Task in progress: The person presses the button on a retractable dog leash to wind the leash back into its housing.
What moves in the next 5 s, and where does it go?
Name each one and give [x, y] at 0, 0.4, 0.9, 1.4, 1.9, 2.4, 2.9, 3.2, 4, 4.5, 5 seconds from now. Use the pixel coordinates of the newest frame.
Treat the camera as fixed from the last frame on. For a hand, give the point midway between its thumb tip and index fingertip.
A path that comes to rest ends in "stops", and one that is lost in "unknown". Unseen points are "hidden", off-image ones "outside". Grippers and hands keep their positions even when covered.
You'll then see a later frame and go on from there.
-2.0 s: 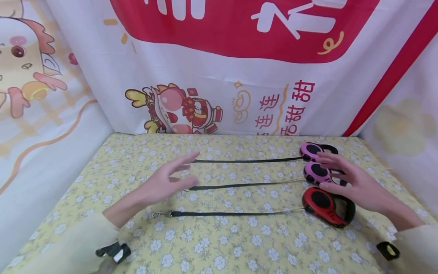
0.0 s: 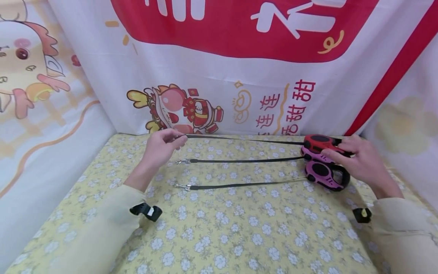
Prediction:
left hand: [183, 137] [183, 138] [183, 139] [183, 139] [183, 137] [184, 138] [186, 139] [187, 141] [188, 145] stops

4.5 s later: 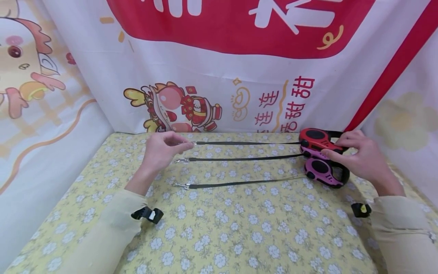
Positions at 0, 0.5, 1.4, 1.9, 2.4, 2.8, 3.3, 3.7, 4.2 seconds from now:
red retractable dog leash: [319, 139] [316, 140] [312, 142] [311, 143] [309, 143] [308, 143] [306, 143] [304, 143] [302, 143]
right hand: [323, 150] [322, 151] [317, 154] [315, 154] [314, 155] [313, 155] [312, 155] [310, 156] [308, 156]

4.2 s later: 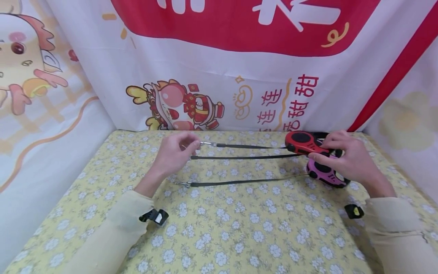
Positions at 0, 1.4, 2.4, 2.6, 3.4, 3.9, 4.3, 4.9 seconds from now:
red retractable dog leash: [305, 142] [298, 144] [294, 145] [293, 145] [288, 145] [284, 146] [280, 148] [276, 150]
left hand: [197, 142] [199, 142] [201, 144] [202, 145] [204, 146] [205, 147] [208, 148] [210, 150]
right hand: [310, 155] [303, 159] [299, 161] [298, 161] [293, 162] [292, 165] [287, 166] [283, 169]

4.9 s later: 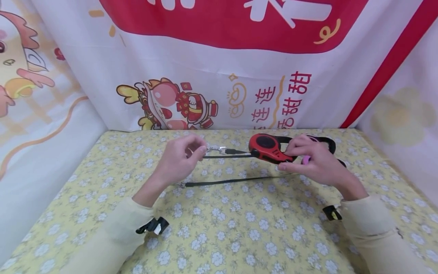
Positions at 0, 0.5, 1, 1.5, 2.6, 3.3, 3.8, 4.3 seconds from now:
red retractable dog leash: [270, 148] [266, 148] [263, 148] [262, 148] [274, 150] [316, 191] [320, 199] [321, 200]
left hand: [204, 149] [207, 152] [210, 154] [211, 154] [231, 164] [270, 202] [276, 211] [265, 202]
right hand: [278, 166] [274, 167] [272, 170] [271, 168] [284, 169] [327, 206] [330, 218] [332, 199]

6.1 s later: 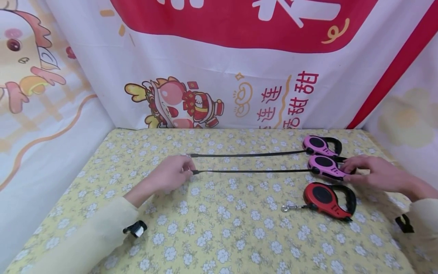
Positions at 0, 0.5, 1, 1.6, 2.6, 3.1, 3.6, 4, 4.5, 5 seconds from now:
pink retractable dog leash: [327, 167] [327, 166] [330, 148] [335, 135] [334, 131] [330, 133] [329, 134] [325, 135] [321, 136] [319, 136]
left hand: [190, 172] [186, 157] [180, 142] [178, 130] [179, 132] [180, 133] [181, 134] [182, 135] [183, 136] [187, 138]
right hand: [335, 176] [339, 180] [336, 164] [338, 153] [334, 149] [334, 149] [333, 148] [330, 148] [327, 150] [325, 149]

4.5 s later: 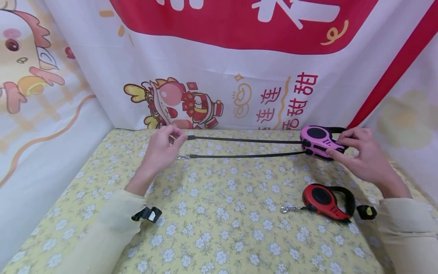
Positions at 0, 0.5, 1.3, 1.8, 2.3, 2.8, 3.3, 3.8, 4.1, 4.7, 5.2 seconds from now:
pink retractable dog leash: [320, 138] [318, 138] [315, 139] [314, 139] [313, 140] [311, 142] [310, 142] [309, 142] stops
left hand: [182, 136] [185, 139] [190, 141] [192, 142] [193, 143] [195, 144] [196, 145] [196, 145] [196, 145] [199, 147] [201, 147]
right hand: [326, 151] [324, 151] [323, 151] [322, 151] [321, 151] [319, 152] [318, 152] [318, 152] [316, 153] stops

